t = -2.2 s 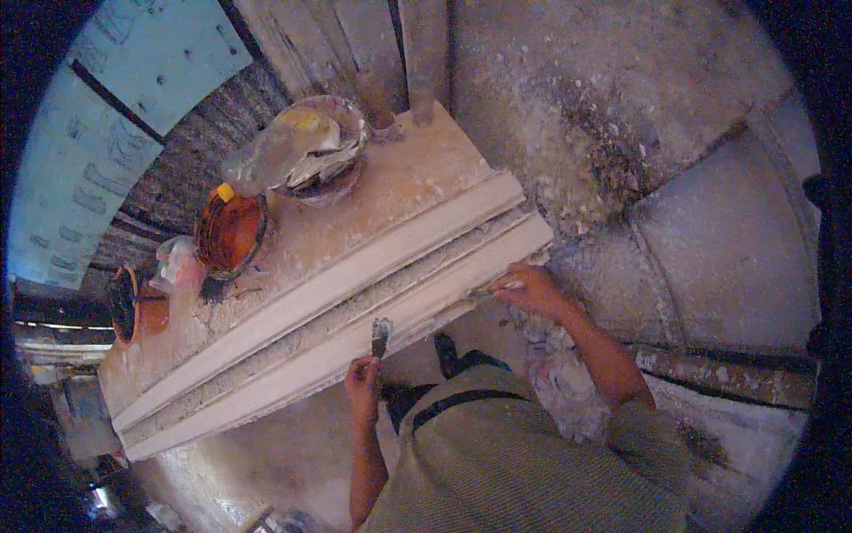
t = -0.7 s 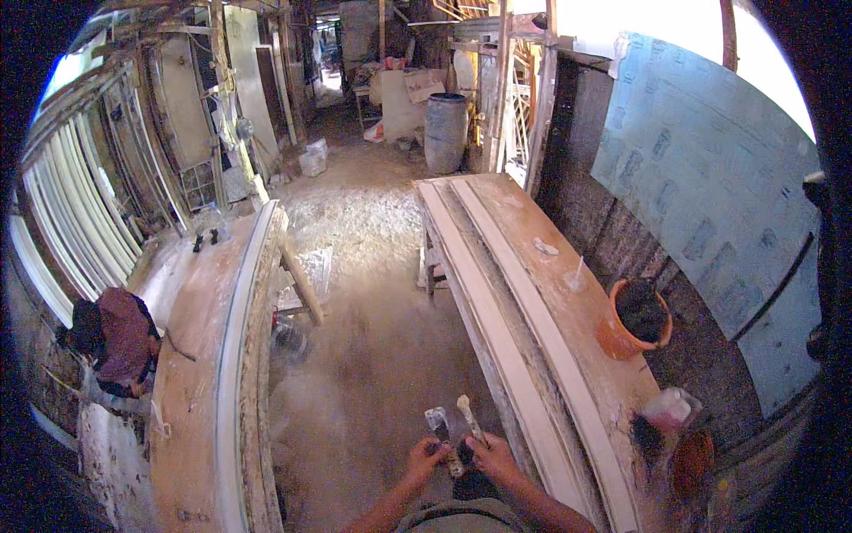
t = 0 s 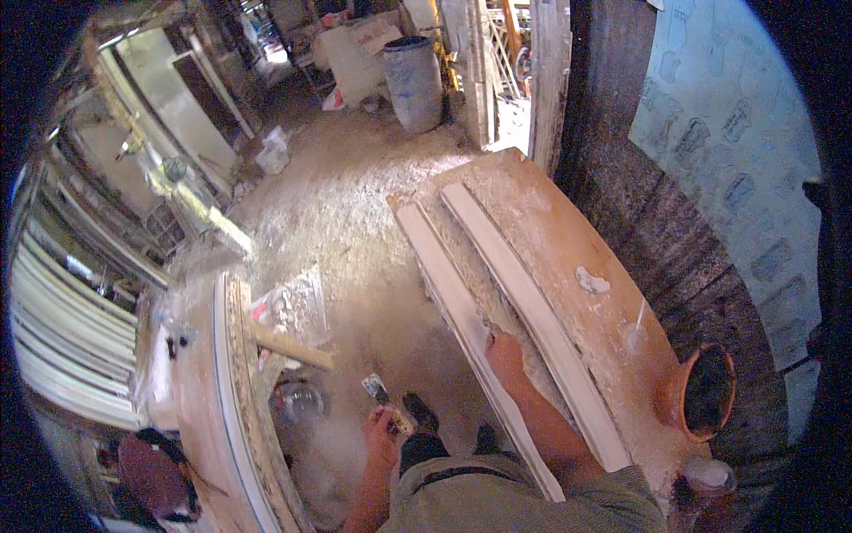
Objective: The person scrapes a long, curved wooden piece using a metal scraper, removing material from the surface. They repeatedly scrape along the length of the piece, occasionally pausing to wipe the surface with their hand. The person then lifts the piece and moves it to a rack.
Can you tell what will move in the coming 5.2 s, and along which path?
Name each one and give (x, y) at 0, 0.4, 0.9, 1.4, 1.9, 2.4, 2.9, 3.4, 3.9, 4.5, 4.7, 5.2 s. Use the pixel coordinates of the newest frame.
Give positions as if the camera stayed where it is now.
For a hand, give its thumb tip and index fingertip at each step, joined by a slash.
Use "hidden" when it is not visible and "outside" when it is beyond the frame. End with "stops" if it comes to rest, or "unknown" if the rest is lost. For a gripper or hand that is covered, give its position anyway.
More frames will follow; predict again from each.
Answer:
narrow scraper with wooden handle: (386, 402) (384, 299) (409, 238) (526, 226) stops
wide scraper with red-tipped handle: (490, 332) (465, 247) (544, 254) stops
long pale molding strip: (513, 406) (513, 406) (513, 406) (513, 406) (513, 406) (513, 406) (513, 406) (513, 406) (524, 422) (529, 431) (535, 437) (549, 456)
left hand: (390, 411)/(387, 409) (381, 299)/(380, 299) (413, 232)/(412, 236) (426, 214)/(427, 206) (412, 220)/(410, 224) (400, 219)/(399, 222) (392, 190)/(395, 194) (400, 210)/(399, 213) (406, 206)/(399, 208) (399, 199)/(407, 203) (397, 203)/(405, 209) (459, 272)/(466, 289)
right hand: (489, 338)/(494, 331) (462, 249)/(470, 242) (469, 237)/(487, 229) (512, 228)/(529, 217) (473, 260)/(487, 258) (456, 270)/(467, 270) (450, 265)/(463, 267) (434, 295)/(447, 307) (463, 322)/(469, 335) (470, 330)/(469, 331) (470, 325)/(468, 325) (474, 341)/(469, 337)

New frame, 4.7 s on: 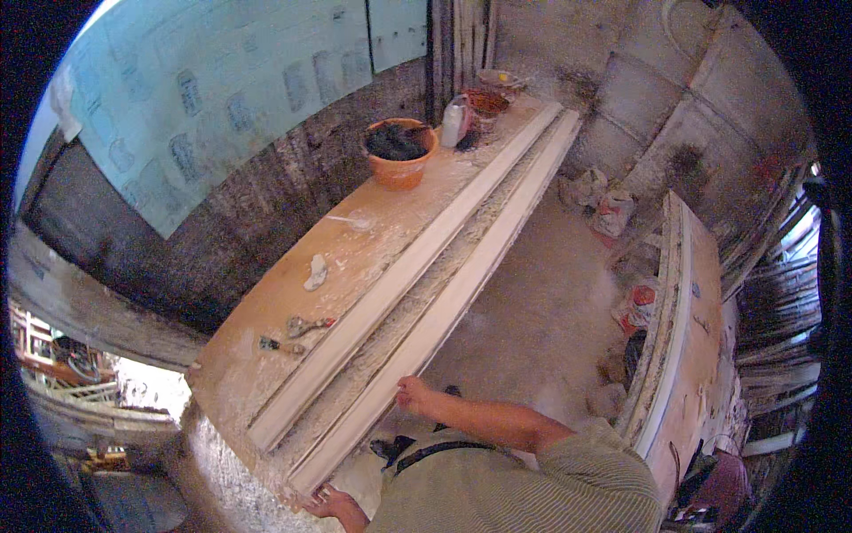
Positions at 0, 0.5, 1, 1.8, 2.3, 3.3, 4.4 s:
long pale molding strip: (463, 286) (501, 250) (510, 222) (505, 214) (515, 208) (489, 246) (469, 284)
long pale molding strip: (429, 245) (429, 245) (429, 245) (429, 245) (429, 245) (429, 245) (403, 278)
left hand: (302, 498)/(303, 490) (352, 410)/(363, 400) (355, 366)/(351, 372) (371, 374)/(374, 380) (395, 357)/(398, 359) (399, 382)/(395, 392) (276, 440)/(273, 453)
right hand: (396, 382)/(396, 384) (416, 365)/(414, 372) (519, 280)/(516, 283) (501, 213)/(503, 219) (524, 189)/(531, 191) (545, 188)/(549, 184) (407, 251)/(404, 244)

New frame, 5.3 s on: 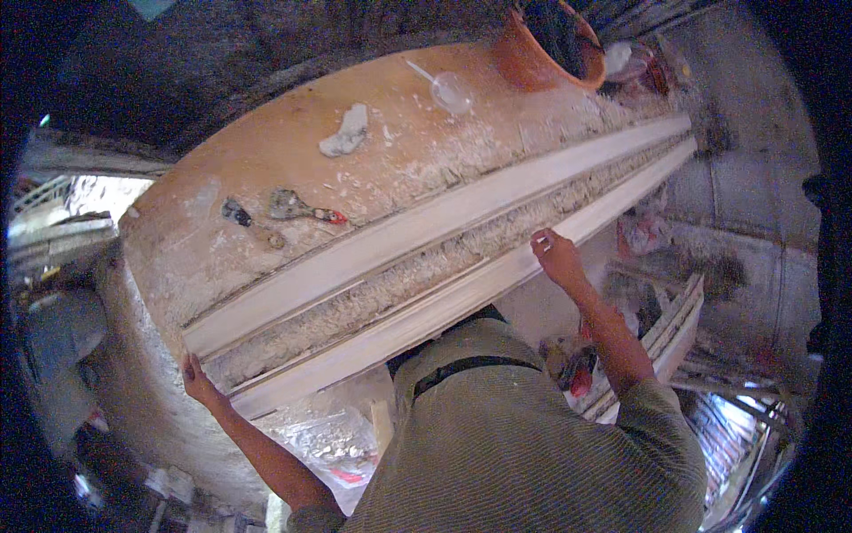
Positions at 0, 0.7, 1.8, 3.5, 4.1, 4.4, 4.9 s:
long pale molding strip: (473, 200) (484, 204) (514, 180) (536, 168) (528, 184) (381, 178) (381, 178)
left hand: (192, 358)/(190, 356) (174, 372)/(176, 365) (308, 286)/(299, 282) (351, 253)/(332, 244) (363, 226)/(351, 240) (397, 276)/(378, 280) (445, 379)/(444, 377)
right hand: (535, 245)/(537, 239) (529, 247)/(528, 246) (493, 196)/(482, 202) (634, 137)/(631, 139) (628, 150)/(629, 147) (604, 134)/(606, 131) (320, 212)/(315, 202)

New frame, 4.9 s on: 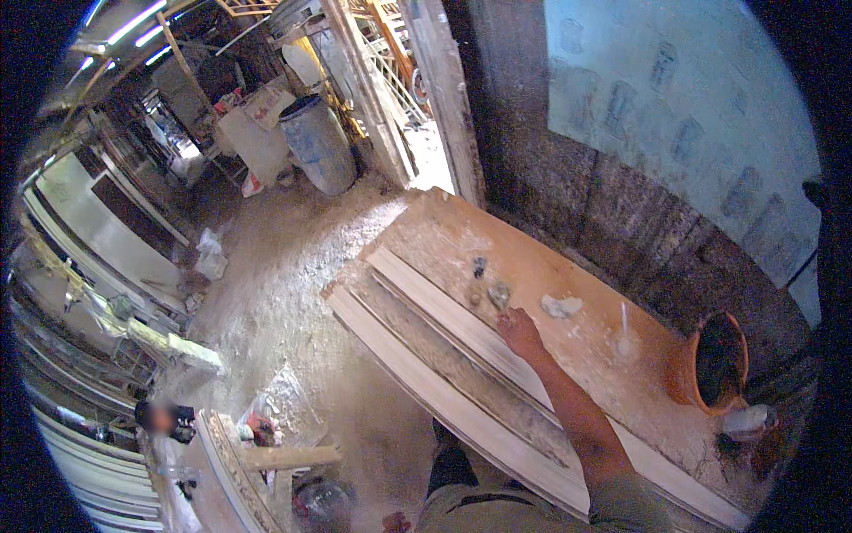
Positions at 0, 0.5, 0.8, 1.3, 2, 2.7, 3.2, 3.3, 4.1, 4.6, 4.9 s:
narrow scraper with wooden handle: (477, 281) (454, 277) (407, 264) (410, 259) (540, 268) (394, 259) (387, 256) (387, 253) (459, 303) (411, 267) (495, 329)
long pale molding strip: (552, 396) (552, 396) (552, 396) (513, 359) (501, 349) (506, 359) (516, 362) (519, 362) (591, 415) stops
left hand: (403, 500)/(404, 500) (353, 423)/(353, 422) (324, 365)/(326, 367) (388, 245)/(385, 243) (381, 244)/(376, 246) (384, 245)/(379, 248) (387, 245)/(383, 248) (387, 245)/(383, 246) (321, 376)/(312, 375) (368, 436)/(364, 429) (369, 463)/(367, 459)
right hand: (503, 323)/(507, 317) (450, 283)/(456, 273) (409, 272)/(413, 265) (420, 269)/(423, 259) (542, 265)/(542, 265) (399, 277)/(399, 266) (388, 269)/(391, 260) (389, 262)/(393, 253) (458, 310)/(465, 304) (413, 275)/(419, 271) (495, 338)/(501, 332)

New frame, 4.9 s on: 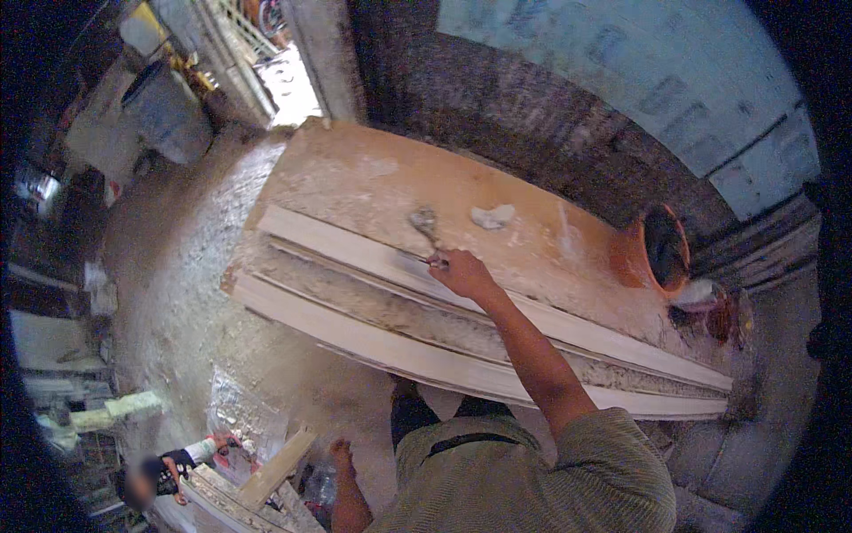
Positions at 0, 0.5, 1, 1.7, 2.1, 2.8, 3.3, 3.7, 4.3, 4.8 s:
narrow scraper with wooden handle: (427, 261) (576, 317) (650, 345) (703, 368) (728, 378) (718, 406) (717, 402) (718, 399) (724, 391) (722, 385)
left hand: (348, 440)/(343, 437) (457, 451)/(450, 448) (500, 487)/(494, 485) (576, 476)/(573, 474) (626, 459)/(622, 457) (642, 446)/(637, 445) (624, 457)/(619, 456) (621, 456)/(618, 454) (627, 456)/(623, 454) (625, 475)/(623, 474)
right hand: (432, 272)/(434, 262) (582, 327)/(577, 321) (652, 355)/(651, 346) (706, 373)/(705, 368) (730, 382)/(731, 379) (719, 405)/(714, 409) (718, 401)/(715, 405) (719, 403)/(716, 402) (729, 391)/(729, 387) (725, 389)/(723, 383)

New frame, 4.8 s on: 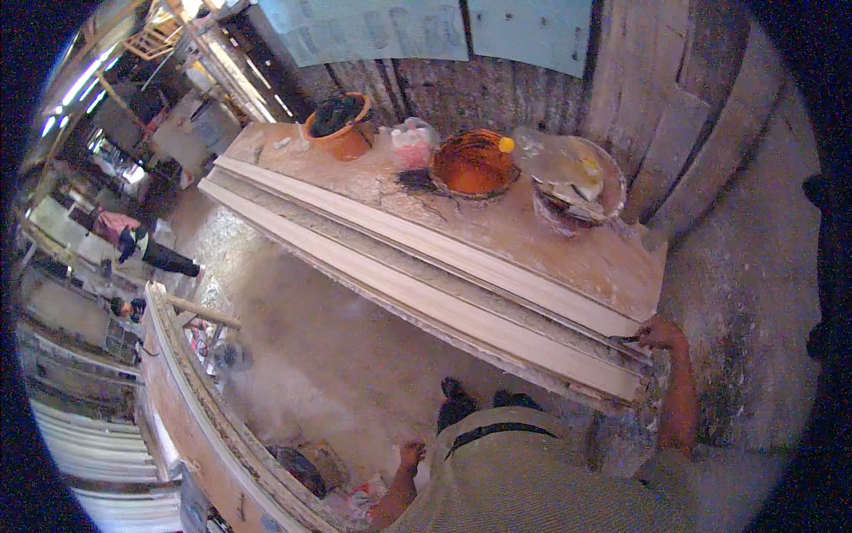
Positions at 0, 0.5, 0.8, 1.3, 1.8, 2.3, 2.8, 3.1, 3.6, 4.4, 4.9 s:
narrow scraper with wooden handle: (634, 338) (477, 270) (392, 235) (300, 197) (259, 177) (227, 166) (213, 179) (210, 182) (225, 189) (291, 222) (365, 259)
left hand: (423, 440)/(423, 441) (398, 425)/(403, 428) (345, 394)/(349, 396) (284, 349)/(288, 351) (242, 312)/(243, 312) (218, 288)/(220, 292) (203, 281)/(205, 284) (214, 290)/(217, 293) (215, 284)/(219, 286) (257, 347)/(260, 348) (321, 410)/(325, 410)
right hand: (642, 347)/(639, 336) (486, 279)/(489, 269) (397, 242)/(401, 236) (305, 199)/(307, 196) (261, 178)/(264, 175) (228, 167)/(231, 166) (213, 180)/(214, 177) (211, 185)/(213, 182) (225, 191)/(226, 187) (292, 225)/(295, 221) (368, 270)/(373, 269)

